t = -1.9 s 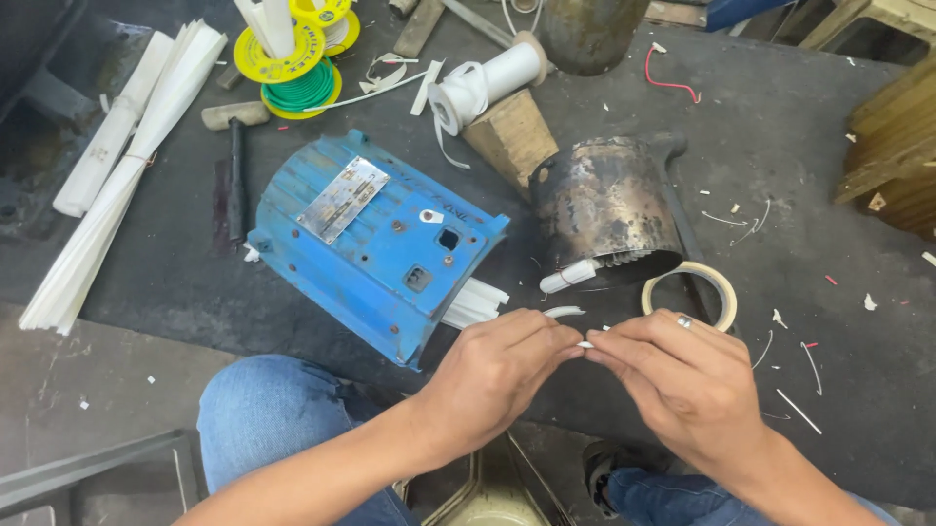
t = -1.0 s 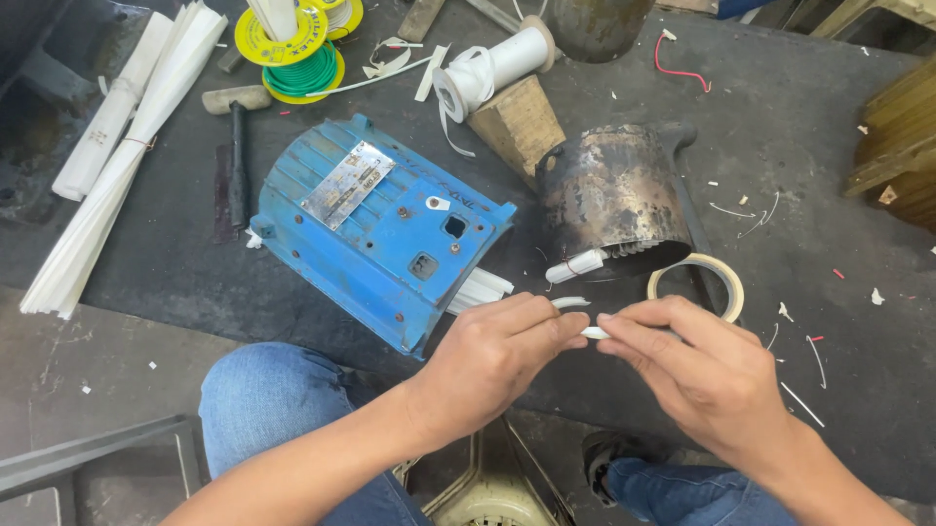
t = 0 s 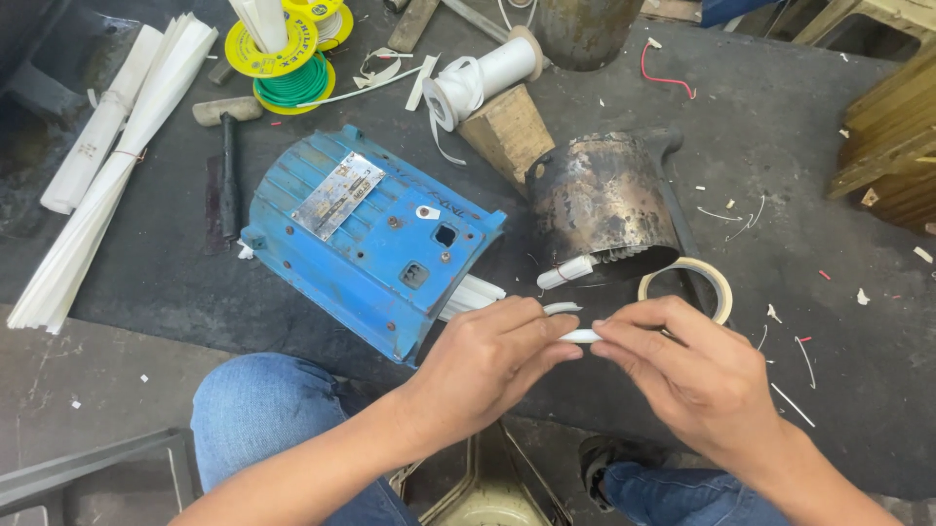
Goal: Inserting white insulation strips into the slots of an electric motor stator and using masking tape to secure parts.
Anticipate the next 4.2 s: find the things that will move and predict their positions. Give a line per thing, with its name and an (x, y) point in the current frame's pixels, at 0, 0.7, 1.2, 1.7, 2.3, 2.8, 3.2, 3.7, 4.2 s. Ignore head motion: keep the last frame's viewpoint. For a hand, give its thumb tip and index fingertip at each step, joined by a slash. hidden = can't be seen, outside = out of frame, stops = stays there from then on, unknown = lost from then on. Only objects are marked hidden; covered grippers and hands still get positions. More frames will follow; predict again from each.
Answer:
left hand: (577, 353)/(575, 318) (561, 331)/(547, 324) (574, 339)/(567, 328) (577, 350)/(574, 326) (575, 342)/(566, 345) (577, 334)/(574, 314) (577, 338)/(565, 329) (577, 343)/(562, 327) (545, 339)/(535, 317)
right hand: (601, 344)/(600, 326) (604, 338)/(603, 318) (597, 341)/(593, 325) (594, 342)/(598, 330) (610, 340)/(592, 339) (592, 342)/(594, 320) (591, 351)/(589, 332) (595, 346)/(592, 329) (629, 326)/(631, 320)

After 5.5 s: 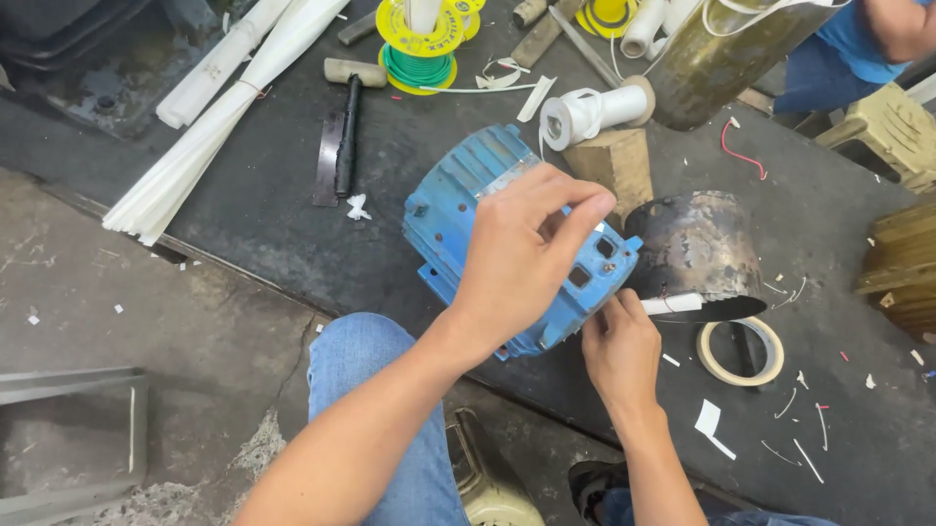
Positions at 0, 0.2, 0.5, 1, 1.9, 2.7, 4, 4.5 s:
white insulation strip: hidden hidden hidden (608, 322) (614, 322) (679, 388) (717, 420) (682, 386)
left hand: (608, 196)/(611, 201) (598, 197)/(606, 199) (602, 200)/(608, 206) (610, 207)/(612, 220) (621, 221)/(617, 226) (702, 413)/(691, 356) (671, 393)/(685, 393) (686, 395)/(682, 383)
right hand: (594, 311)/(592, 314) (594, 314)/(600, 305) (623, 356)/(624, 344) (644, 351)/(643, 338) (638, 354)/(650, 337) (695, 408)/(715, 414) (690, 401)/(668, 391) (684, 393)/(675, 392)

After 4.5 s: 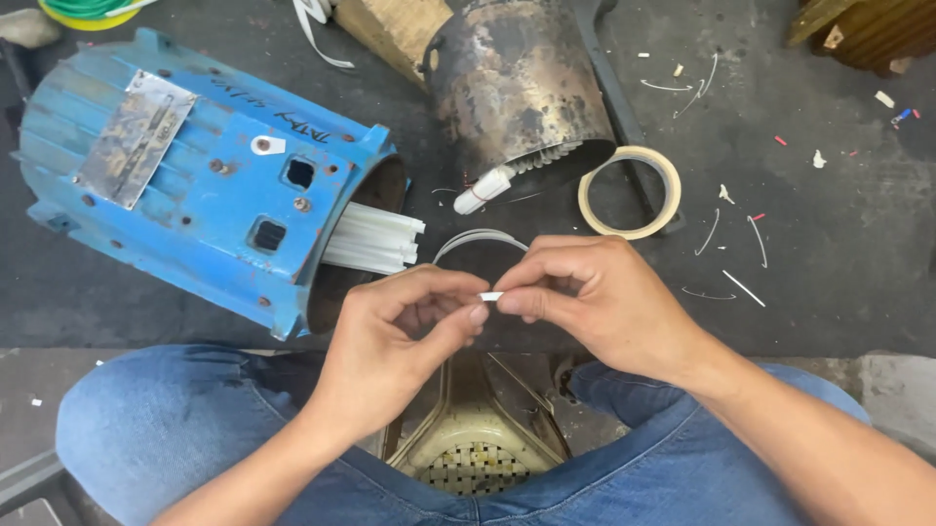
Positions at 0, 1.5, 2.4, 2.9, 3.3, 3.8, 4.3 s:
white insulation strip: (491, 297) (503, 304) (495, 302) (497, 311) (492, 315) (498, 318) (495, 304)
left hand: (485, 312)/(490, 293) (489, 306)/(487, 319) (476, 307)/(480, 320) (491, 320)/(497, 323) (490, 323)/(494, 331) (499, 329)/(502, 329) (484, 315)/(487, 320)
right hand: (498, 303)/(494, 302) (517, 312)/(504, 303) (512, 308)/(502, 302) (497, 321)/(496, 315) (495, 321)/(498, 323) (506, 325)/(496, 318) (515, 302)/(507, 298)

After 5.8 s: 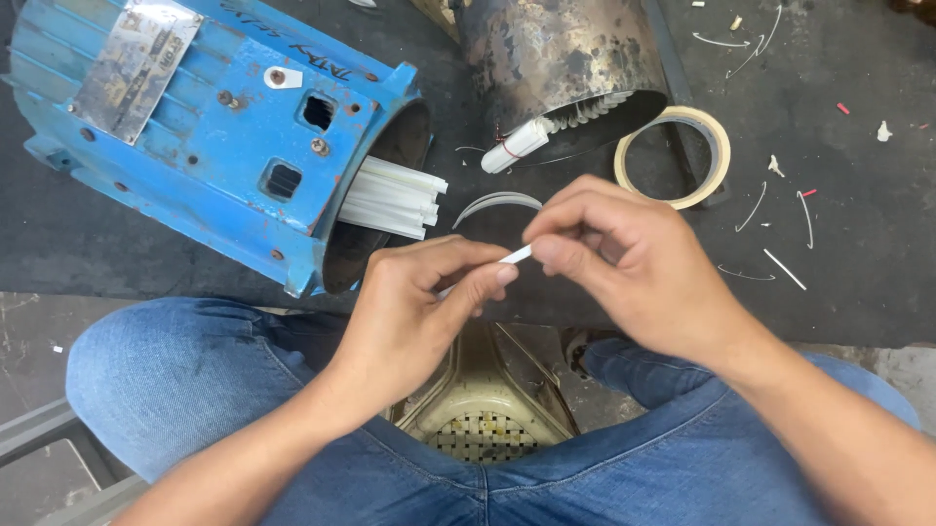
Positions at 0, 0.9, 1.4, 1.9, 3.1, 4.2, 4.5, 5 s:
white insulation strip: (513, 257) (529, 260) (517, 246) (501, 242) (504, 250) (527, 248) (514, 262) (504, 262)
left hand: (514, 274)/(519, 264) (506, 266)/(509, 243) (499, 261)/(504, 226) (488, 248)/(487, 235) (488, 262)/(491, 237) (479, 257)/(476, 234) (511, 272)/(505, 230) (483, 260)/(487, 247)
right hand: (534, 246)/(524, 246) (529, 282)/(523, 238) (525, 266)/(516, 224) (518, 249)/(502, 227) (517, 245)/(520, 235) (550, 257)/(554, 216) (534, 262)/(529, 242) (521, 261)/(518, 242)

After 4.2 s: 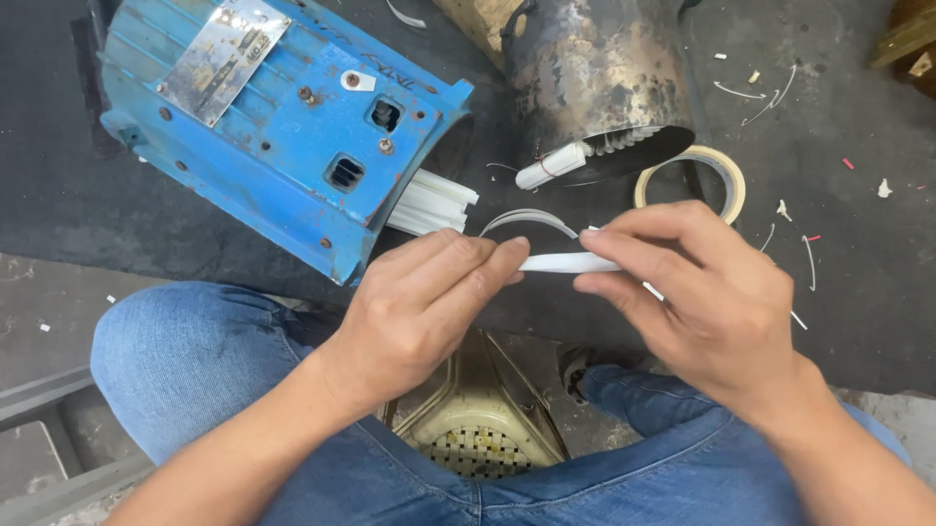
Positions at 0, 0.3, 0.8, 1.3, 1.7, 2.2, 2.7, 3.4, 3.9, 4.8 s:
white insulation strip: (563, 263) (550, 275) (541, 274) (547, 272) (543, 274) (550, 266) (547, 270) (445, 205) hidden hidden
left hand: (518, 268)/(520, 245) (547, 284)/(546, 244) (526, 270)/(527, 258) (540, 267)/(533, 252) (532, 261)/(515, 273) (537, 266)/(534, 249) (532, 266)/(526, 255) (373, 167)/(353, 117) (465, 259)/(435, 220) (502, 289)/(485, 278)
right hand: (582, 275)/(590, 237) (566, 278)/(567, 258) (553, 275)/(555, 257) (562, 277)/(563, 253) (551, 278)/(560, 263) (555, 274)/(563, 250) (550, 289)/(555, 254) (470, 218)/(477, 207) (560, 239)/(576, 219) (597, 212)/(594, 211)

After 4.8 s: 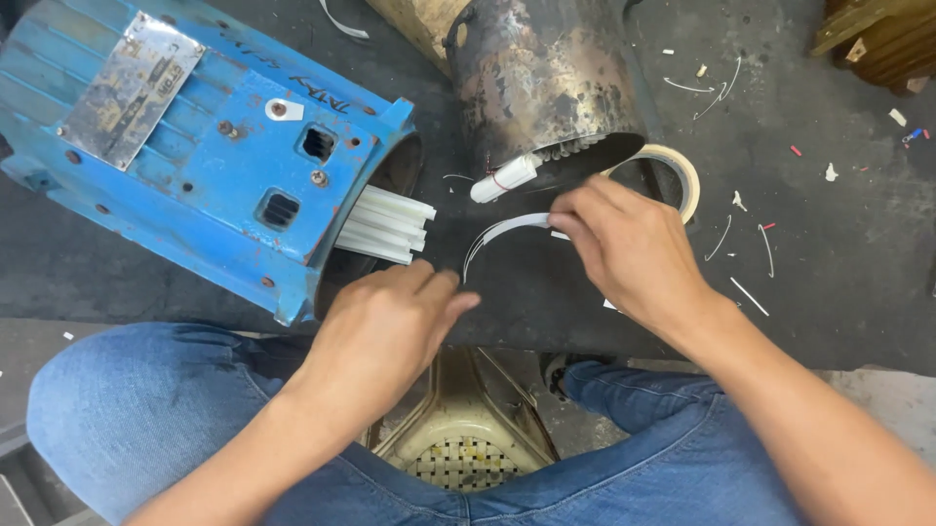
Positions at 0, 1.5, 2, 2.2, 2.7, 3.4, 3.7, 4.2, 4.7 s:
white insulation strip: hidden (521, 308) (504, 300) (504, 297) (501, 306) (507, 300) (505, 322) (506, 312) (510, 326)
left hand: (466, 303)/(450, 291) (490, 323)/(505, 311) (502, 310)/(505, 297) (497, 301)/(501, 311) (498, 305)/(498, 320) (486, 300)/(484, 316) (504, 321)/(512, 321) (504, 319)/(506, 338) (511, 338)/(518, 344)
right hand: (556, 217)/(554, 216) (515, 326)/(505, 309) (514, 312)/(511, 305) (508, 310)/(508, 304) (505, 306)/(509, 322) (529, 307)/(512, 304) (518, 329)/(506, 320) (508, 321)/(509, 326) (521, 338)/(510, 334)

